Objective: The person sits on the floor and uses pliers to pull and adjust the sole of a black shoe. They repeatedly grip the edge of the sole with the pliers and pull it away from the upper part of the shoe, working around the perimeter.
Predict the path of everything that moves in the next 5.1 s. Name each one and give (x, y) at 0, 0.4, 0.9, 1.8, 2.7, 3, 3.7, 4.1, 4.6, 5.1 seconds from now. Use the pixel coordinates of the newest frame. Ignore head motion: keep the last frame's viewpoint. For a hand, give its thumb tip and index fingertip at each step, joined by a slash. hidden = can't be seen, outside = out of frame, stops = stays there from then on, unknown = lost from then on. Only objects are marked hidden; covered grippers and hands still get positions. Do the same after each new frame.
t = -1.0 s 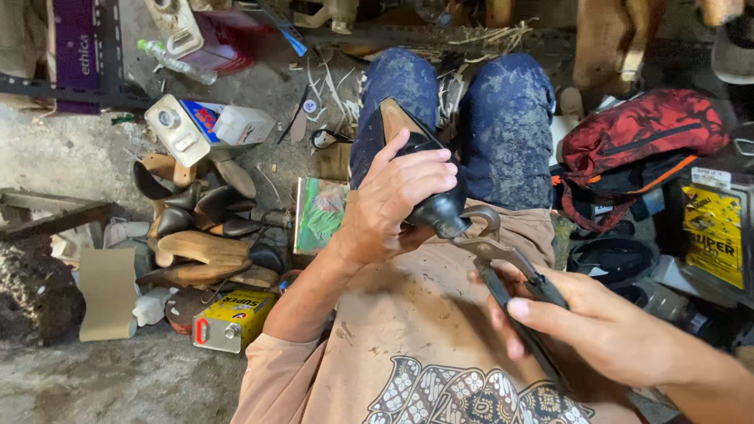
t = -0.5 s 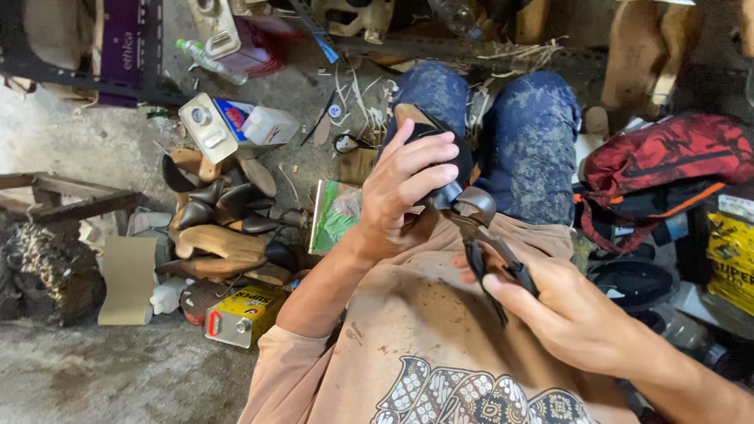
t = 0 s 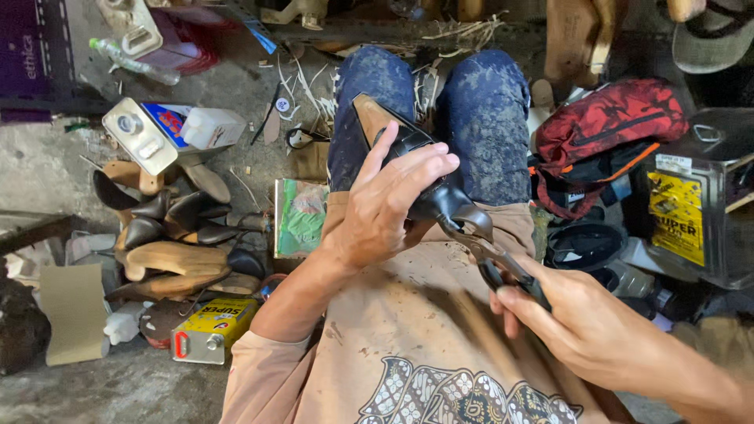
black leather shoe on wooden last: (412, 159) (368, 146) (366, 148) (358, 147) (375, 153) (350, 143) (352, 158) (345, 141) (357, 136) (361, 133)
metal pliers with black handles: (497, 261) (441, 218) (440, 242) (420, 222) (439, 242) (407, 218) (396, 239) (390, 231) (394, 199) (403, 196)
left hand: (442, 208)/(437, 164) (391, 177)/(397, 149) (382, 199)/(371, 147) (374, 192)/(371, 162) (388, 205)/(387, 154) (370, 183)/(346, 132) (340, 209)/(346, 168) (309, 178)/(311, 133) (317, 178)/(325, 134) (325, 178)/(331, 135)
right hand: (503, 292)/(498, 307) (452, 241)/(449, 210) (448, 271)/(403, 243) (425, 245)/(419, 217) (437, 268)/(443, 287) (409, 238)/(411, 210) (410, 252)/(406, 235) (408, 249)/(394, 223) (415, 222)/(380, 190) (428, 214)/(416, 201)

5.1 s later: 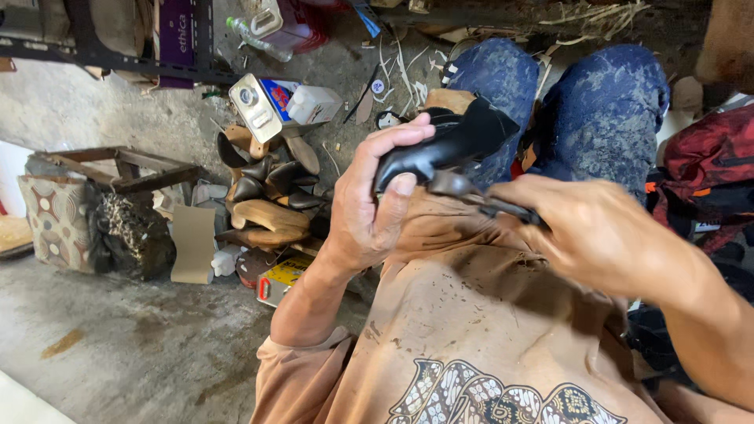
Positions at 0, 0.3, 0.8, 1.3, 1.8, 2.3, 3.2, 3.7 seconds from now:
black leather shoe on wooden last: (451, 138) (469, 150) (454, 146) (458, 156) (460, 155) (457, 151) (461, 147) (465, 146)
metal pliers with black handles: (485, 201) (506, 219) (497, 212) (497, 213) (497, 219) (500, 223) (495, 209) (487, 218)
left hand: (408, 179)/(420, 136) (435, 197)/(449, 155) (427, 192)/(440, 149) (430, 197)/(439, 156) (432, 196)/(443, 156) (432, 199)/(446, 156) (431, 184)/(438, 145) (435, 186)/(440, 148)
right hand: (509, 225)/(498, 209) (546, 249)/(518, 196) (538, 213)/(519, 187) (515, 238)/(504, 199) (550, 233)/(518, 192) (570, 225)/(524, 196) (500, 225)/(509, 188) (504, 238)/(512, 209)

